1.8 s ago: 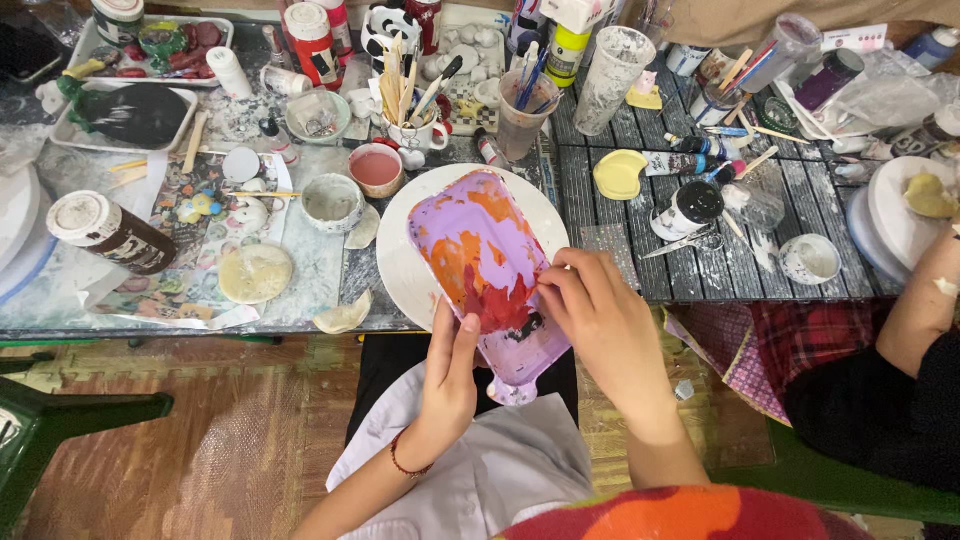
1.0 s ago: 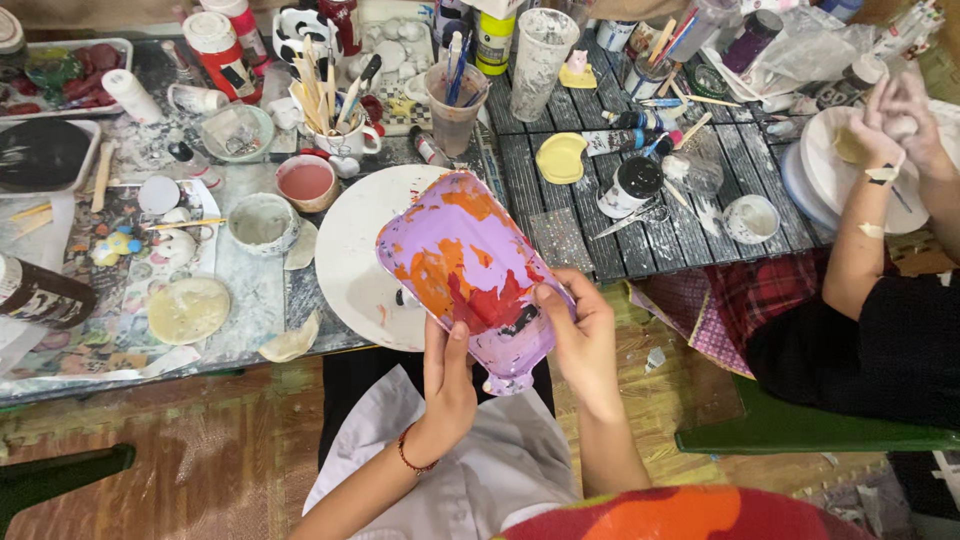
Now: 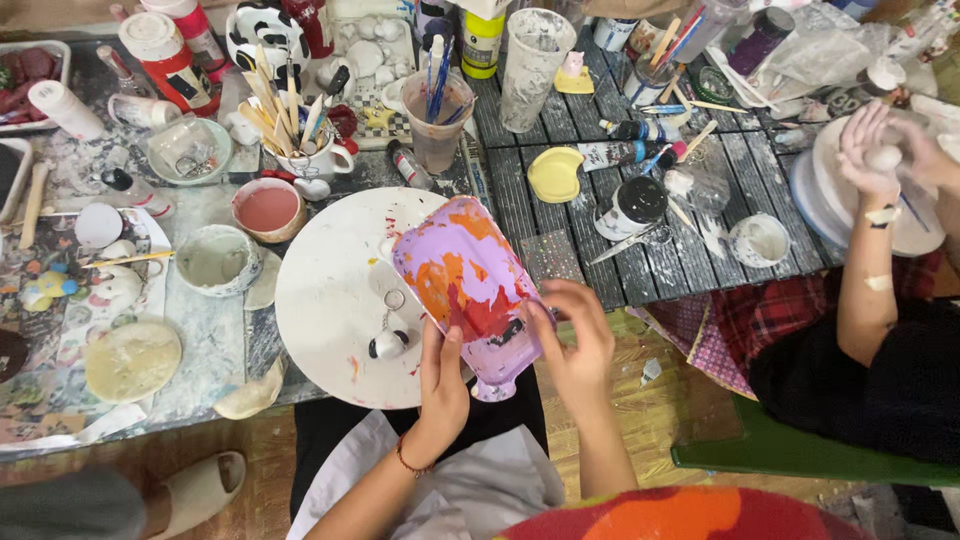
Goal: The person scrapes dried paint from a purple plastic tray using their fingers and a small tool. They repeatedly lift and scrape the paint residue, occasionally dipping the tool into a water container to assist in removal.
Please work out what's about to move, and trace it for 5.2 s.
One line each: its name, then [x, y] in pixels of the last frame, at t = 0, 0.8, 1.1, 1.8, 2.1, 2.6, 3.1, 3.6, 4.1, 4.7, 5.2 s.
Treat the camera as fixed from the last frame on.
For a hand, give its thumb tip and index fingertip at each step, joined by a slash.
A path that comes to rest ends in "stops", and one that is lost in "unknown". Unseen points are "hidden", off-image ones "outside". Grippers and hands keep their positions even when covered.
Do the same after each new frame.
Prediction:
purple paint-stained plastic tray: [470, 289] [467, 284] [471, 294] [476, 293] [475, 292] [475, 292] [472, 290] [474, 290] [470, 288] [455, 230] [424, 217]
left hand: [453, 330]/[457, 296] [472, 322]/[457, 285] [472, 333]/[464, 297] [473, 331]/[465, 292] [471, 330]/[467, 293] [471, 332]/[467, 296] [471, 328]/[467, 295] [472, 329]/[468, 297] [471, 328]/[461, 289] [473, 276]/[454, 235] [457, 267]/[429, 232]
right hand: [530, 305]/[542, 297] [520, 293]/[530, 284] [523, 310]/[528, 295] [521, 295]/[530, 284] [520, 311]/[524, 291] [521, 294]/[526, 287] [514, 322]/[522, 313] [512, 316]/[515, 301] [516, 290]/[519, 278] [505, 228]/[511, 217] [472, 226]/[471, 200]

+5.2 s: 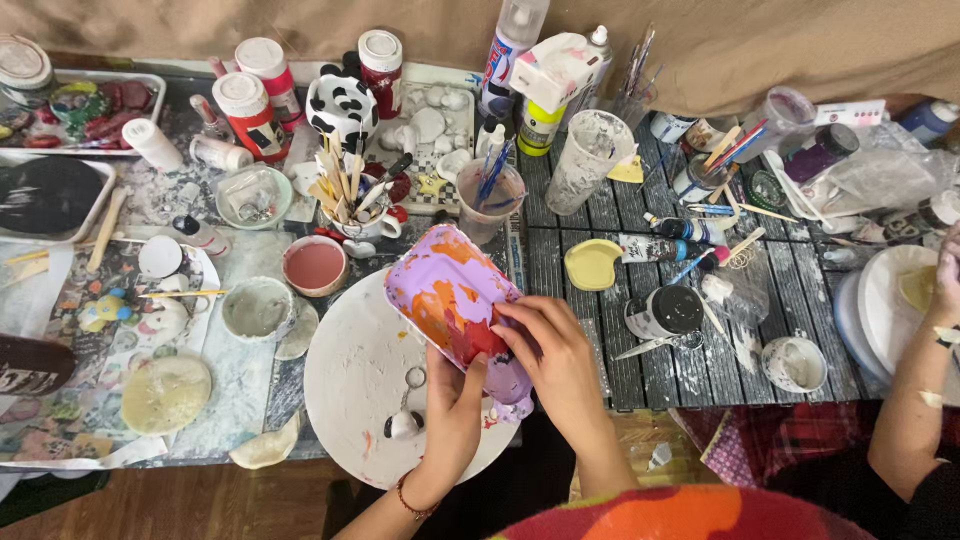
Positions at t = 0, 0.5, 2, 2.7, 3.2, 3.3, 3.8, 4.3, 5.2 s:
purple paint-stained plastic tray: [458, 312] [453, 322] [439, 317] [427, 310] [417, 315] [415, 316] [408, 315] [404, 317] [412, 272]
left hand: [482, 360]/[460, 319] [471, 370]/[452, 326] [417, 367]/[387, 298] [403, 352]/[380, 290] [398, 358]/[371, 298] [399, 360]/[370, 298] [392, 355]/[383, 306] [393, 353]/[381, 304] [402, 319]/[383, 258]
right hand: [502, 334]/[505, 309] [505, 350]/[504, 328] [503, 318]/[490, 300] [476, 322]/[473, 295] [475, 325]/[477, 302] [474, 325]/[476, 302] [465, 324]/[467, 314] [460, 323]/[460, 311] [466, 273]/[480, 264]

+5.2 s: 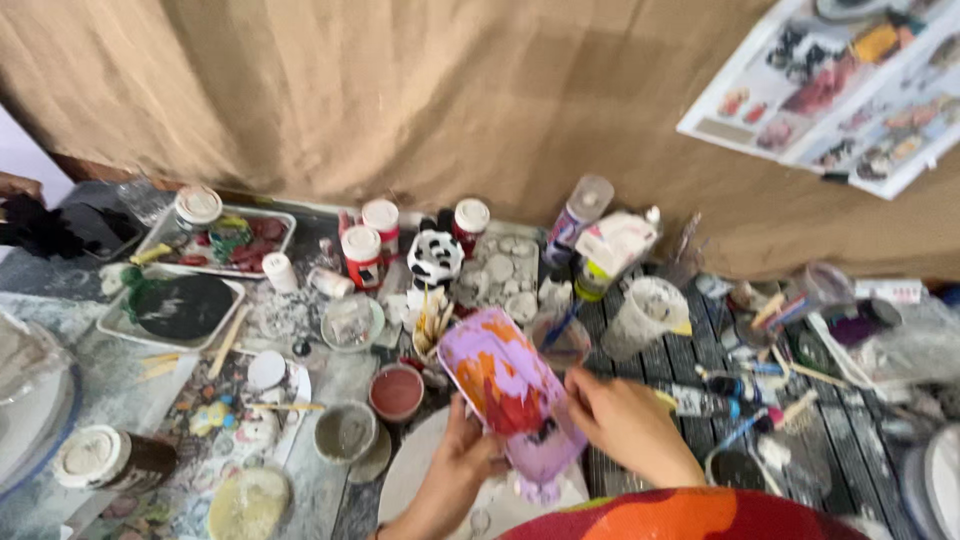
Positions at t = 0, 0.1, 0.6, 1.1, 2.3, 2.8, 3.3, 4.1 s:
purple paint-stained plastic tray: [510, 396] [504, 385] [507, 374] [495, 391] [480, 455] [487, 467] [497, 471] [495, 480]
left hand: [498, 442]/[479, 380] [492, 424]/[481, 375] [496, 409]/[489, 364] [482, 427]/[470, 380] [481, 498]/[468, 448] [476, 508]/[470, 458] [482, 518]/[470, 457] [470, 498]/[488, 471]
right hand: [564, 401]/[576, 393] [558, 392]/[570, 381] [569, 380]/[573, 375] [557, 396]/[561, 391] [518, 488]/[520, 468] [532, 515]/[532, 459] [535, 518]/[546, 465] outside/[500, 536]

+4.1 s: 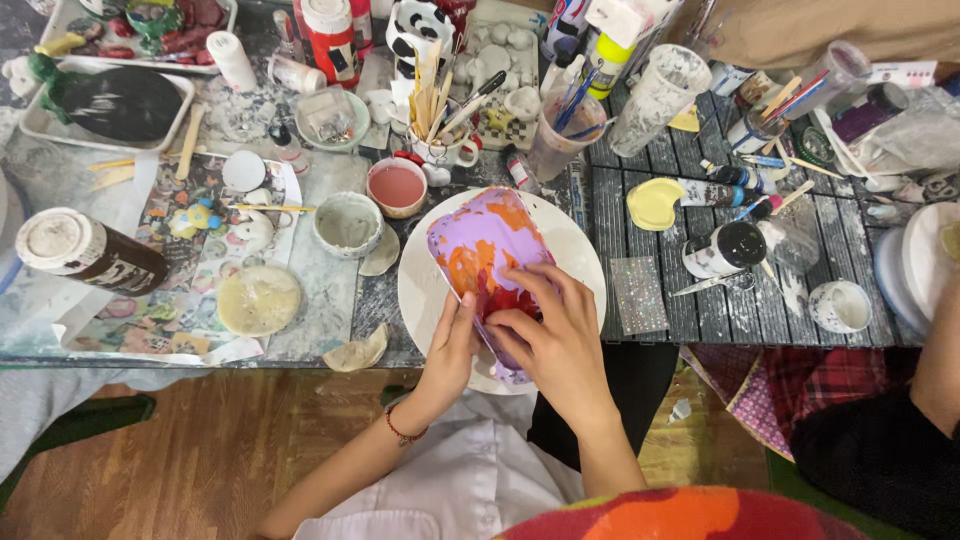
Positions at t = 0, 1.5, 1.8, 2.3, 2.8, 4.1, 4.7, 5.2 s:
purple paint-stained plastic tray: [492, 278] [499, 284] [494, 282] [478, 212] [524, 200] [474, 250] stops
blue paintbrush: [573, 104] [573, 104] [573, 104] [573, 104] [586, 87] [655, 66] [637, 59] [651, 40]
left hand: [465, 297]/[481, 276] [472, 308]/[486, 281] [472, 308]/[481, 276] [443, 227]/[456, 207] [489, 193]/[506, 194] [428, 245]/[441, 236] [426, 240]/[440, 231] [434, 243]/[447, 230]
right hand: [496, 334]/[501, 319] [520, 314]/[530, 304] [495, 325]/[516, 291] [569, 162]/[574, 147] [592, 50]/[605, 58] [703, 25]/[702, 29] [676, 11]/[676, 6] [552, 68]/[568, 48]

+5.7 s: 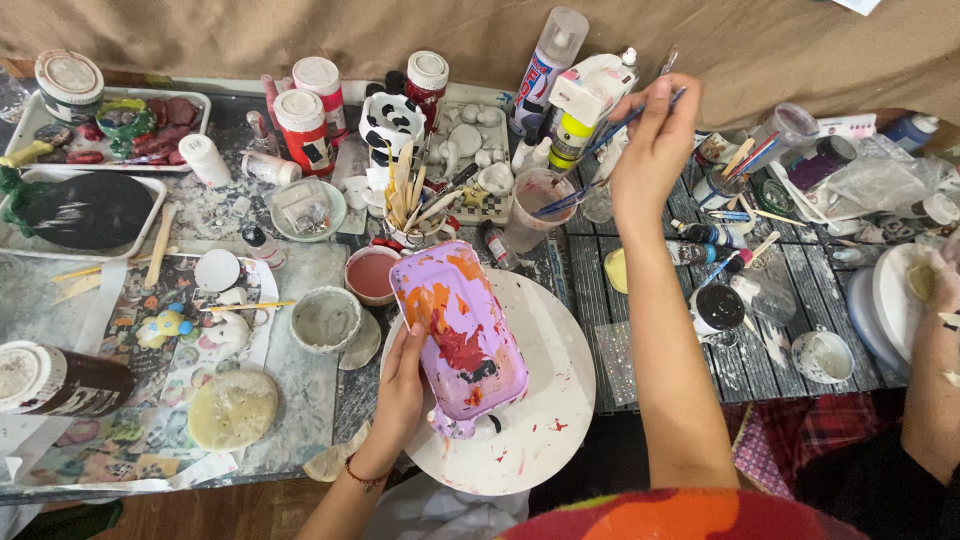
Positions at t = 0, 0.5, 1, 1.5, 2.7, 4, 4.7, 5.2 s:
thin blue paintbrush: [564, 199] [564, 199] [575, 198] [608, 156] [603, 180] [545, 238] [454, 260] [381, 186]
blue paintbrush: [612, 131] [585, 154] [548, 188] stops
right hand: [670, 65]/[651, 74] [604, 89]/[593, 102] [579, 193]/[595, 195] [629, 137]/[630, 140] [638, 139]/[627, 142] [560, 199]/[535, 235] [409, 291]/[446, 272] [318, 217]/[368, 206]

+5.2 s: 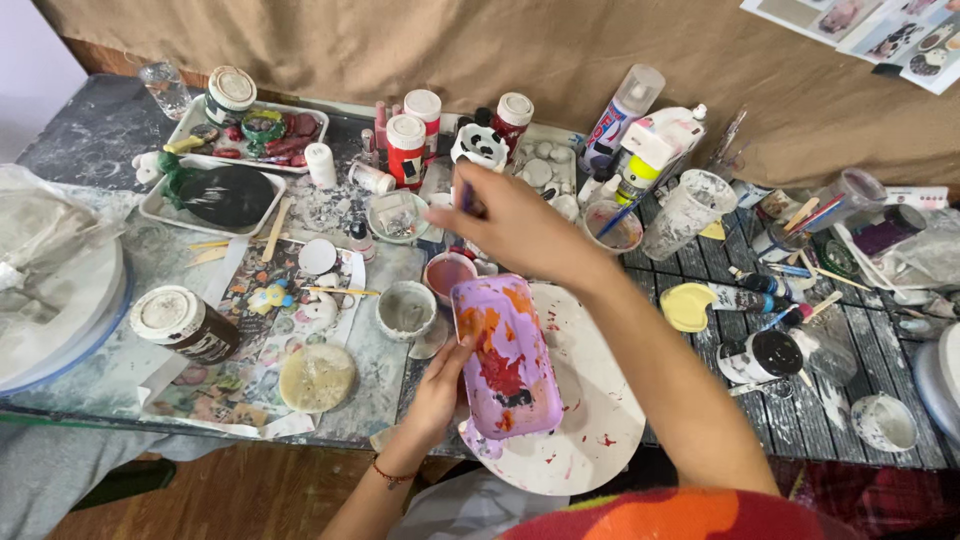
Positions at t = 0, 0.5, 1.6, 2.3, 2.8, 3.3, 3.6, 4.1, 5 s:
purple paint-stained plastic tray: [506, 355] [521, 353] [569, 334] [604, 367] [609, 378] stops
thin blue paintbrush: [465, 201] [344, 219] stops
left hand: [464, 342]/[475, 330] [478, 337]/[495, 322] [546, 355]/[549, 326] [579, 395]/[581, 363] [587, 412]/[588, 377] [590, 413]/[592, 387] stops
right hand: [425, 217]/[464, 213] [479, 290]/[477, 243] [578, 373]/[591, 363] [605, 411]/[618, 394] [616, 428]/[633, 408] [622, 428]/[635, 411] [619, 433]/[634, 415] [620, 429]/[630, 413] [617, 423]/[629, 411]

